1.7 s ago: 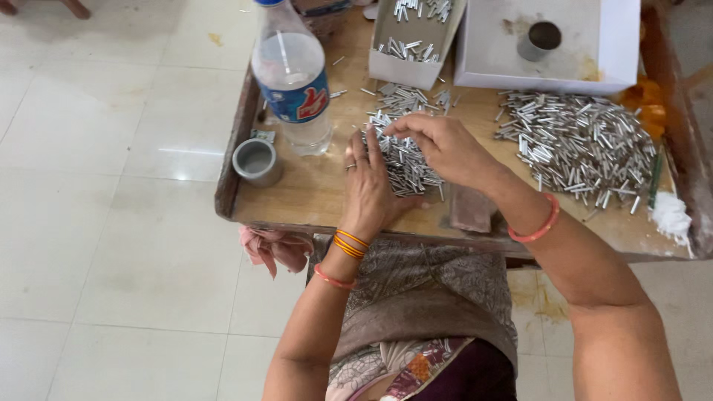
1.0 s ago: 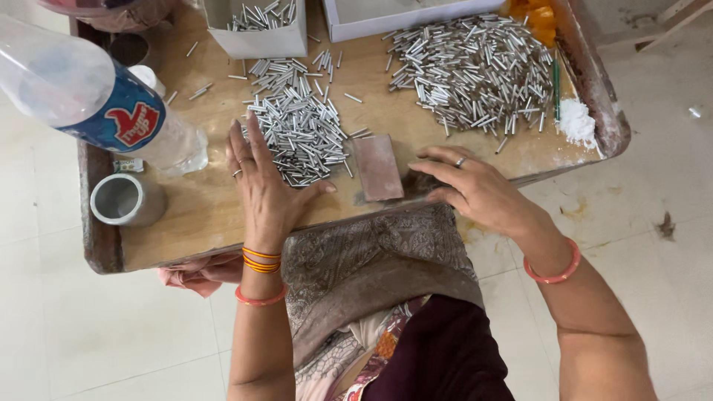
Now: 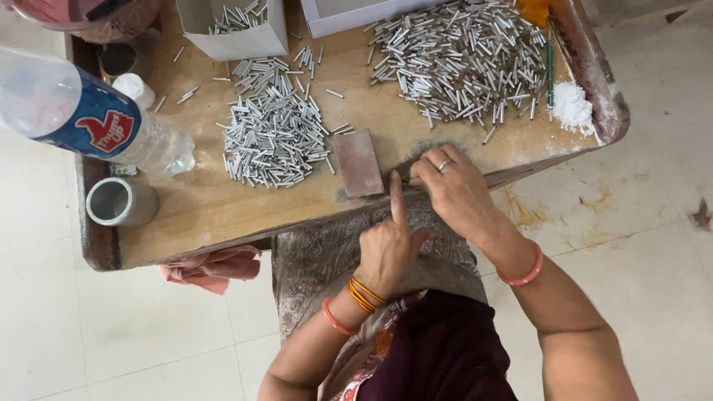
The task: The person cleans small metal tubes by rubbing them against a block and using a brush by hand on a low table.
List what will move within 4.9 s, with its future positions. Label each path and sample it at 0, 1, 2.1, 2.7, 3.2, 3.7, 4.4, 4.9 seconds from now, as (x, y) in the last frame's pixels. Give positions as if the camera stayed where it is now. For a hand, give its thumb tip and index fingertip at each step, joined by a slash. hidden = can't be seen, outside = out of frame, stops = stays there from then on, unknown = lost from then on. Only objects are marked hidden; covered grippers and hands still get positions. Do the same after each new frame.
pinkish-brown rectangular block: (359, 163) (319, 182) (360, 170) stops
left hand: (440, 236)/(389, 177) (349, 228)/(286, 121) (381, 211)/(342, 120) (349, 210)/(297, 139) (331, 177)/(306, 132) (381, 219)/(332, 135) (376, 212)/(336, 131) (376, 218)/(334, 132)
right hand: (416, 179)/(418, 175) (387, 132)/(389, 137) (408, 172)/(414, 165) (402, 152)/(386, 125) (355, 122)/(349, 109) (362, 105)/(353, 98) (436, 152)/(413, 115) (406, 187)/(397, 163)

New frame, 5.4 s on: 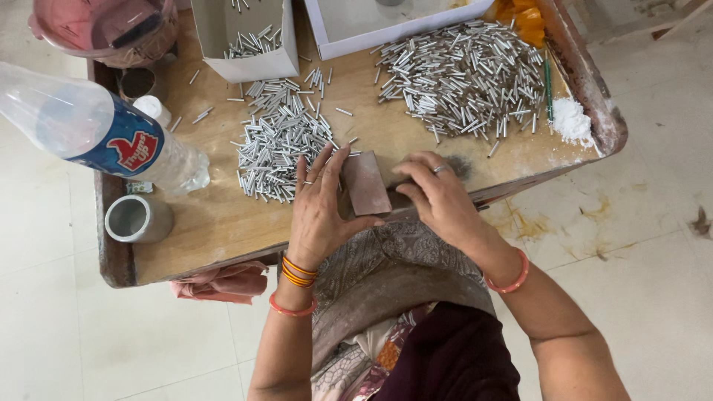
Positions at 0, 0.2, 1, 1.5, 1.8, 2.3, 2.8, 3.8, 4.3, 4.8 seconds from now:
bundle of brown brush bristles: outside outside outside outside (492, 76) (586, 94) (507, 279) (454, 290) (465, 303) (460, 302)
grey ring band: outside outside outside outside (483, 85) (580, 102) (539, 164) (445, 307) (456, 320) (453, 318)
left hand: (383, 224)/(341, 144) (383, 225)/(342, 146) (386, 227)/(344, 155) (251, 230)/(254, 237) (318, 247)/(317, 248) (339, 247)/(336, 246) (441, 298)/(462, 303) (444, 267)/(460, 251) (465, 277)/(474, 266) (467, 285)/(477, 269)
right hand: (398, 189)/(399, 171) (442, 174)/(418, 145) (400, 222)/(398, 175) (441, 80)/(449, 39) (484, 101)/(484, 52) (581, 91)/(599, 67) (513, 238)/(504, 229) (447, 293)/(441, 248) (458, 311)/(452, 260) (461, 308)/(453, 255)

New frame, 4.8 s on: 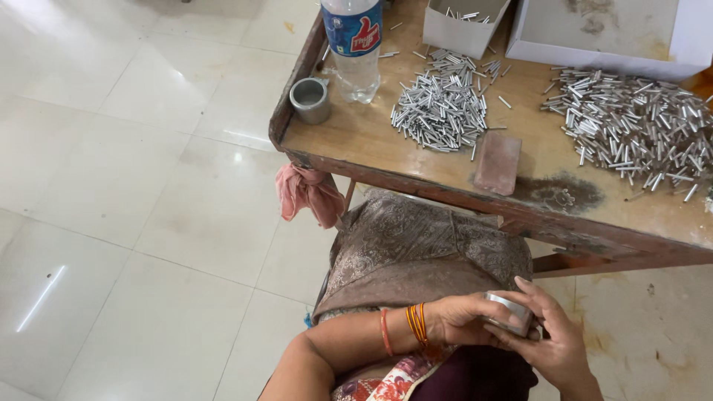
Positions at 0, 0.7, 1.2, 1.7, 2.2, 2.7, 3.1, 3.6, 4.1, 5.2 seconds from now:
bundle of brown brush bristles: (513, 313) (522, 297) (558, 324) (527, 335) (525, 328) (524, 328) (520, 322) (543, 304) (547, 306) (535, 286)
grey ring band: (508, 312) (520, 300) (557, 326) (528, 337) (525, 330) (525, 330) (520, 324) (545, 306) (551, 311) (540, 286)
left hand: (513, 317)/(529, 312) (526, 307)/(536, 287) (561, 339)/(562, 300) (532, 329)/(543, 315) (531, 309)/(539, 299) (526, 306)/(533, 299) (520, 299)/(530, 292) (517, 328)/(538, 321) (526, 312)/(519, 290) (501, 279)/(486, 284)
right hand: (498, 332)/(519, 279) (522, 335)/(559, 286) (584, 292)/(540, 269) (577, 296)/(503, 292) (554, 294)/(522, 285) (542, 290)/(516, 275) (542, 292)/(518, 278) (561, 284)/(540, 275) (578, 288)/(553, 274) (550, 271)/(532, 264)

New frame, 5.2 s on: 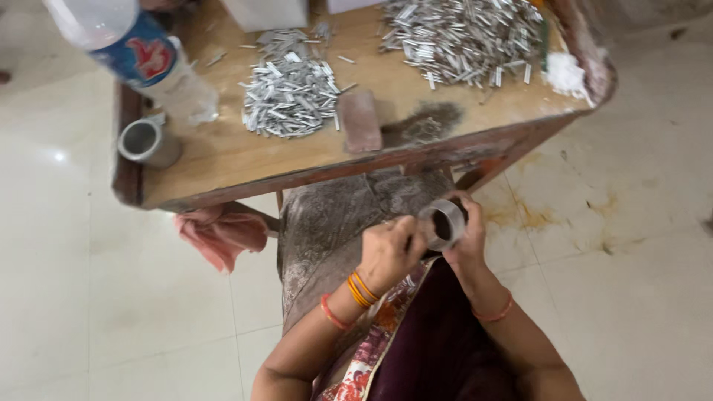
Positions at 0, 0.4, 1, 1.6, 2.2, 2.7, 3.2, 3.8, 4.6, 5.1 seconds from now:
bundle of brown brush bristles: (446, 223) (561, 229) (506, 210) (402, 112) (400, 109) (399, 106) (402, 113) (395, 116) (396, 127) (400, 121)
grey ring band: (441, 224) (439, 209) hidden hidden hidden hidden hidden hidden hidden hidden
left hand: (419, 228)/(410, 238) (419, 211)/(425, 218) (387, 140)/(373, 94) (353, 77)/(378, 48) (358, 69)/(378, 42) (361, 69)/(377, 45) (363, 68)/(378, 44) (359, 69)/(373, 46) (408, 153)/(375, 64) (406, 143)/(406, 99)
right hand: (468, 200)/(451, 200) (589, 213)/(566, 210) (531, 190)/(506, 191) (408, 85)/(400, 87) (445, 82)/(416, 71) (481, 84)/(436, 56) (458, 84)/(423, 62) (401, 148)/(377, 42) (412, 127)/(386, 52) (410, 139)/(387, 64)

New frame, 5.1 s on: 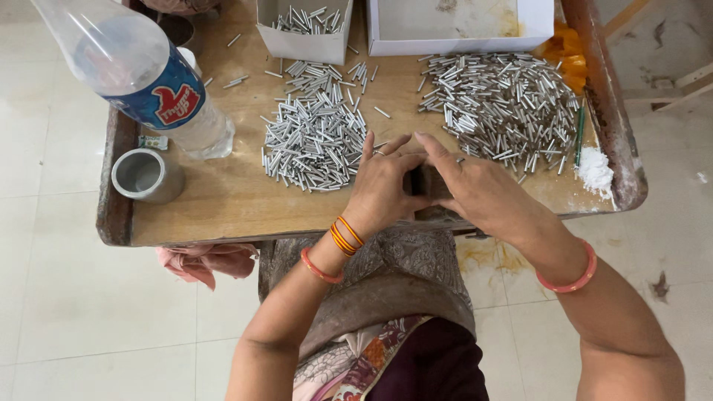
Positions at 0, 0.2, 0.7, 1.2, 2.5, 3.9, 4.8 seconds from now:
bundle of brown brush bristles: (426, 185) (429, 185) (443, 137) (420, 154) stops
left hand: (427, 204)/(431, 159) (421, 201)/(430, 164) (428, 196)/(425, 173) (428, 202)/(430, 166) (406, 234)/(393, 156) (415, 219)/(384, 144) (416, 222)/(383, 144)
right hand: (436, 205)/(423, 133) (440, 206)/(426, 138) (446, 142)/(440, 86) (420, 146)/(401, 100) (439, 201)/(418, 161) (424, 185)/(422, 134) (491, 175)/(462, 133)

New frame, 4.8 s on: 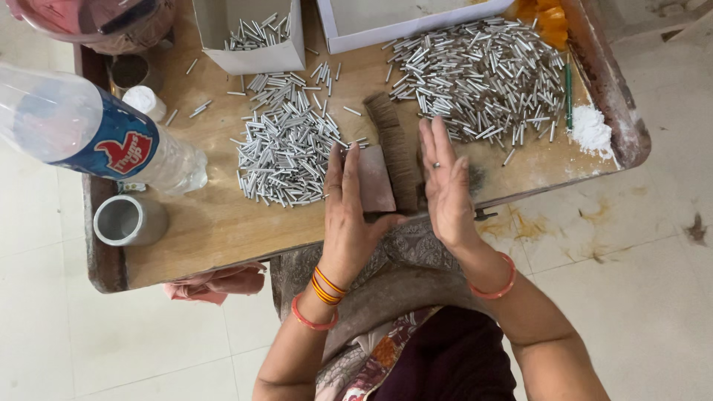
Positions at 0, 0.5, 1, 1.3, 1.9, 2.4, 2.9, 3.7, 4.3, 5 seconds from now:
left hand: (404, 218)/(351, 146) (402, 220)/(348, 149) (304, 267)/(290, 248) (286, 350)/(277, 346) (264, 392)/(265, 382) (261, 250)/(266, 252) (262, 209)/(263, 230) (335, 225)/(331, 218) (394, 193)/(394, 166) (399, 202)/(391, 170)
right hand: (469, 160)/(435, 117) (418, 219)/(411, 161) (416, 229)/(412, 179) (404, 213)/(410, 197) (396, 219)/(409, 161) (456, 231)/(470, 189) (570, 180)/(591, 156) (423, 187)/(416, 180) (409, 187)/(408, 176) (440, 207)/(441, 194)

